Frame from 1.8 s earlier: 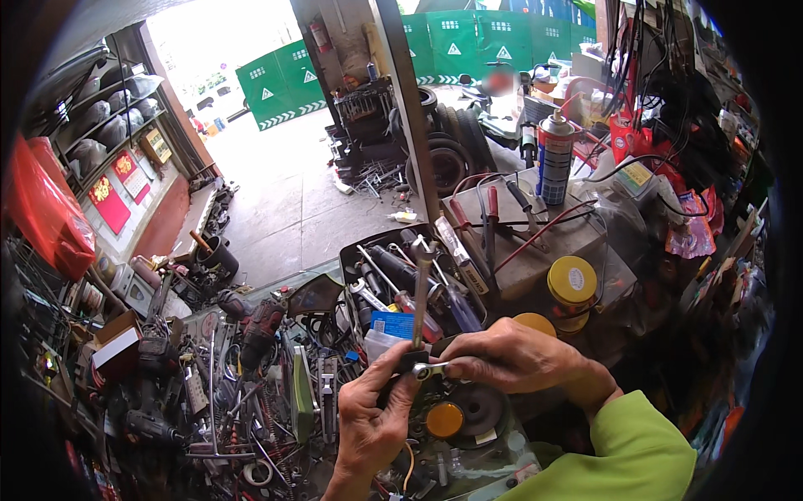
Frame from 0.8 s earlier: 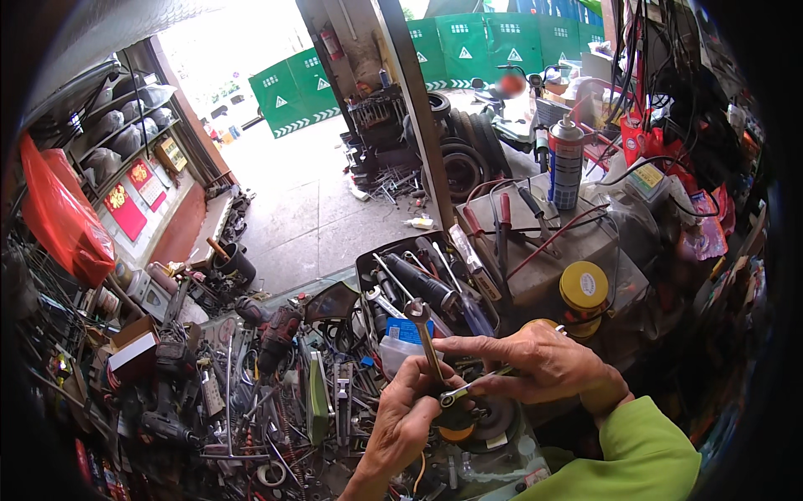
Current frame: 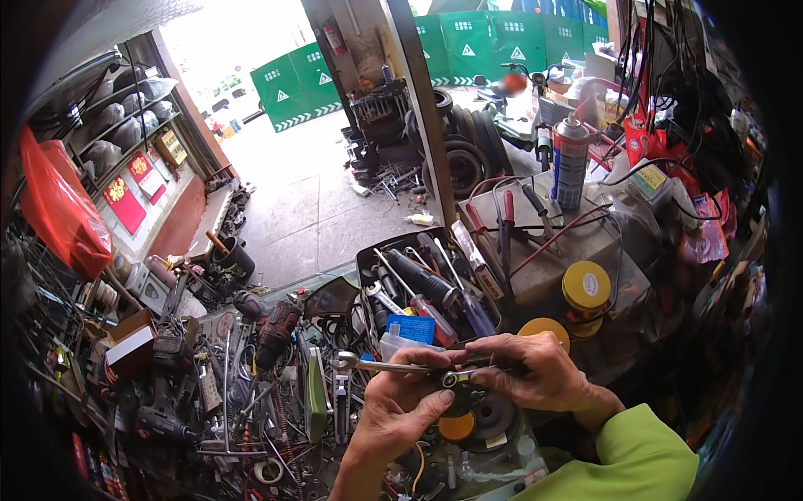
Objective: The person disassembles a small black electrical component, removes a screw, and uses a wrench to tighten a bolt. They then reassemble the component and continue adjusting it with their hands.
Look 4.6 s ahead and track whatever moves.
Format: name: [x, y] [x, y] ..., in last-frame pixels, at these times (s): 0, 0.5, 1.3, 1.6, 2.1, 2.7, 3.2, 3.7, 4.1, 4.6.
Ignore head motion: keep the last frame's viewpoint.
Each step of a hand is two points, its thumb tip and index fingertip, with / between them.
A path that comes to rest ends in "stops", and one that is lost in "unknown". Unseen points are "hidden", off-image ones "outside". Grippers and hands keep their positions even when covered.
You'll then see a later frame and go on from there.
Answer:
small black horn with mounting bracket: [455, 396] [436, 387] [432, 410] [414, 441] [419, 445] [407, 425] [321, 457] [349, 458] [357, 470] [380, 469]
long silver open-end wrench: [386, 366] [345, 375] [358, 404] [358, 418] [342, 408] hidden hidden hidden hidden hidden
small silver ring wrench: [470, 374] [474, 371] [466, 380] [452, 400] [446, 403] [428, 407] [441, 395] [414, 408] [387, 432] [394, 430]
left hand: [450, 387]/[444, 361] [422, 371]/[412, 352] [429, 390]/[421, 370] [413, 423]/[417, 400] [356, 406]/[367, 397] [399, 425]/[406, 406] [277, 441]/[285, 418] [301, 429]/[327, 413] [322, 432]/[350, 429] [355, 437]/[395, 411]
right hand: [474, 384]/[468, 345] [470, 386]/[469, 351] [440, 424]/[423, 394] [431, 448]/[421, 430] [428, 447]/[421, 435] [418, 444]/[400, 433] [421, 413]/[418, 421] [422, 410]/[407, 416] [396, 435]/[390, 434] [402, 428]/[397, 416]

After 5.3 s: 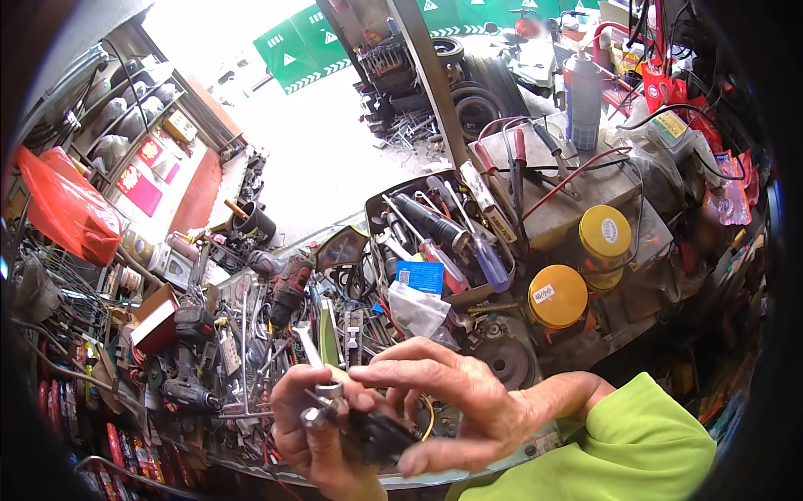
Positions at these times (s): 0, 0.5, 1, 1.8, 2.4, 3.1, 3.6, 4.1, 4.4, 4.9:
small black horn with mounting bracket: [373, 433] [404, 367] [398, 362] [411, 374] [416, 370] [428, 363] [411, 356] [398, 339] [388, 330] [390, 319]
small silver ring wrench: [312, 356] [379, 309] hidden hidden hidden hidden hidden hidden hidden hidden
left hand: [309, 418]/[322, 373] [381, 361]/[366, 338] [363, 337]/[352, 320] [399, 355]/[404, 344] [391, 366]/[400, 347] [406, 375]/[406, 343] [406, 373]/[393, 343] [394, 351]/[383, 325] [378, 336]/[372, 315] [380, 327]/[380, 298]
right hand: [395, 445]/[362, 364] [398, 400]/[385, 339] [412, 389]/[392, 337] [419, 382]/[400, 341] [413, 367]/[404, 335] [424, 370]/[413, 331] [411, 360]/[406, 318] [405, 351]/[398, 295] [400, 344]/[402, 296] [403, 333]/[410, 286]

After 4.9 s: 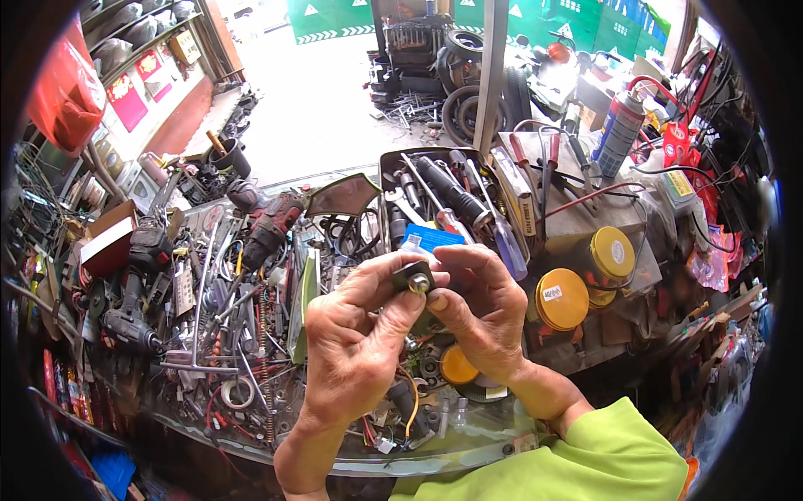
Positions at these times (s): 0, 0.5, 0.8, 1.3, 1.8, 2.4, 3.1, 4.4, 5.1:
small black horn with mounting bracket: [417, 283] [298, 254] [299, 259] [295, 259] [296, 261] [344, 282] [425, 346] [358, 291] [387, 296]
small silver ring wrench: hidden hidden hidden hidden hidden [443, 307] [476, 375] [450, 304] [413, 302]
left hand: [413, 289]/[414, 255] [282, 250]/[281, 218] [298, 265]/[301, 229] [294, 288]/[291, 256] [265, 262]/[266, 234] [321, 279]/[323, 242] [380, 359]/[385, 310] [373, 294]/[369, 267] [391, 298]/[389, 272]
right hand: [424, 302]/[439, 251] [384, 392]/[360, 375] [379, 400]/[358, 386] [378, 408]/[371, 400] [375, 404]/[360, 393] [403, 346]/[417, 305] [412, 376]/[441, 335] [463, 294]/[432, 270] [415, 319]/[422, 277]

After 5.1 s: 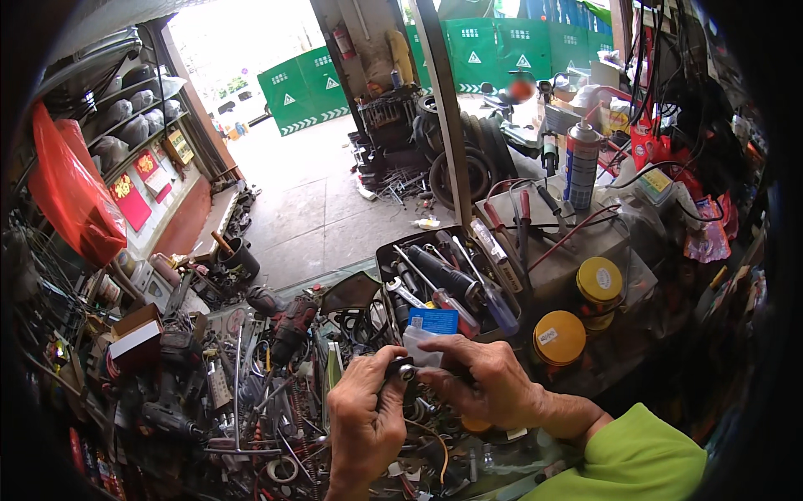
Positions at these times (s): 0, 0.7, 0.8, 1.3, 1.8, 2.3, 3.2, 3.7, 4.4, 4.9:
small black horn with mounting bracket: [399, 371] [430, 370] [439, 373] [469, 400] [422, 375] [431, 381] [470, 379] [438, 376] [447, 372] [466, 399]
small silver ring wrench: [420, 372] [452, 370] [460, 373] [481, 397] [462, 396] [454, 389] [491, 393] [457, 385] [462, 378] [483, 392]
left hand: [402, 372]/[398, 352] [432, 376]/[430, 353] [440, 378]/[439, 356] [460, 410]/[466, 380] [416, 380]/[420, 361] [421, 381]/[428, 354] [458, 400]/[469, 368] [431, 379]/[432, 351] [442, 382]/[442, 352] [460, 411]/[463, 381]
right hand: [424, 385]/[424, 352] [454, 385]/[451, 357] [462, 388]/[459, 363] [517, 387]/[509, 373] [499, 394]/[495, 374] [457, 396]/[452, 379] [518, 392]/[512, 374] [458, 394]/[456, 384] [464, 386]/[455, 393] [493, 397]/[513, 376]

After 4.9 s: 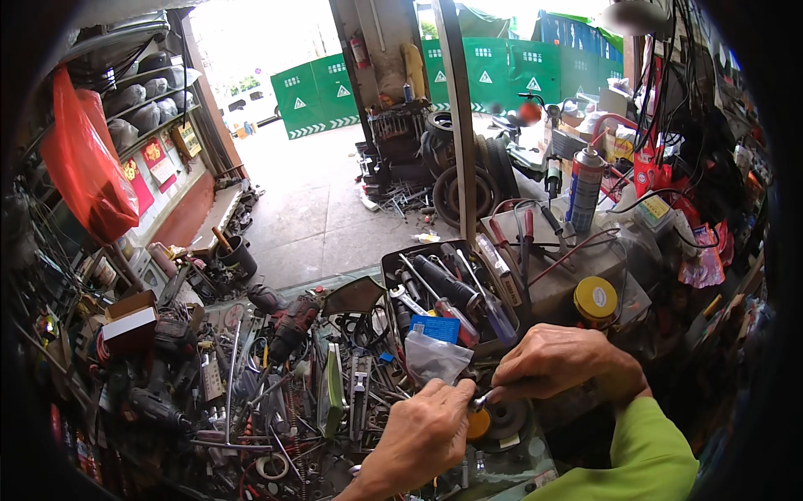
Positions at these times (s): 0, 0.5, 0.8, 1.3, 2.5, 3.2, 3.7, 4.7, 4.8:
small black horn with mounting bracket: [469, 403] [434, 375] [445, 373] [457, 375] [439, 368] [453, 386] [440, 370] hidden hidden
small silver ring wrench: [487, 397] [468, 387] [458, 384] [468, 384] [450, 380] [469, 388] [493, 394] [487, 406] [489, 405]
left hand: [462, 415]/[468, 386] [432, 375]/[434, 359] [437, 379]/[441, 351] [450, 389]/[450, 357] [434, 375]/[435, 349] [443, 393]/[454, 368] [437, 378]/[441, 352] [460, 416]/[469, 400] [459, 415]/[470, 393]
right hand: [497, 402]/[516, 384] [475, 394]/[472, 385] [463, 393]/[455, 387] [471, 389]/[463, 412] [456, 391]/[443, 409] [478, 392]/[474, 391] [505, 395]/[503, 385] [499, 410]/[509, 394] [499, 410]/[513, 396]

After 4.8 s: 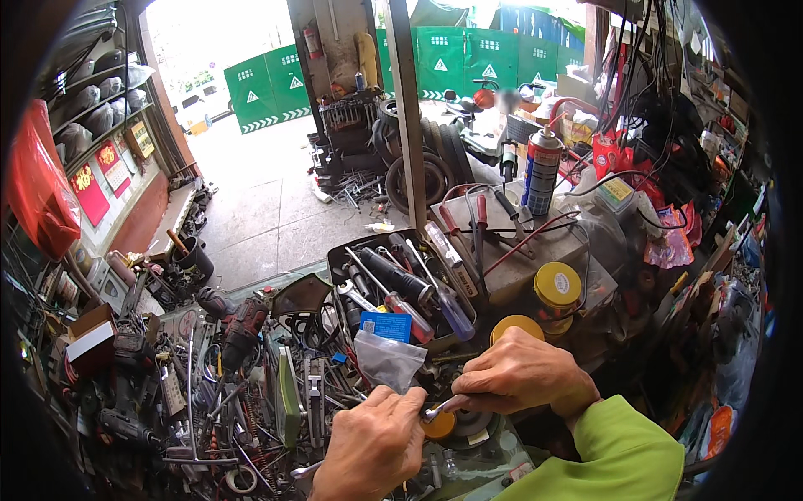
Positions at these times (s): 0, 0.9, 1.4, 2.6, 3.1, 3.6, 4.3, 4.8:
small black horn with mounting bracket: hidden [394, 381] [415, 392] [360, 381] [335, 424] [342, 418] [343, 407] [344, 400]
small silver ring wrench: [445, 406] [411, 389] [441, 399] [370, 370] [322, 411] [335, 406] [342, 394] [346, 387]
left hand: [414, 419]/[422, 396] [391, 388]/[395, 359] [406, 403]/[414, 375] [345, 379]/[335, 342] [317, 414]/[307, 400] [329, 418]/[306, 402] stops
right hand: [457, 410]/[470, 394] [419, 397]/[403, 412] [454, 401]/[458, 388] [362, 388]/[365, 360] [327, 422]/[327, 402] [332, 421]/[328, 402] [339, 411]/[338, 394] [340, 407]/[336, 388]

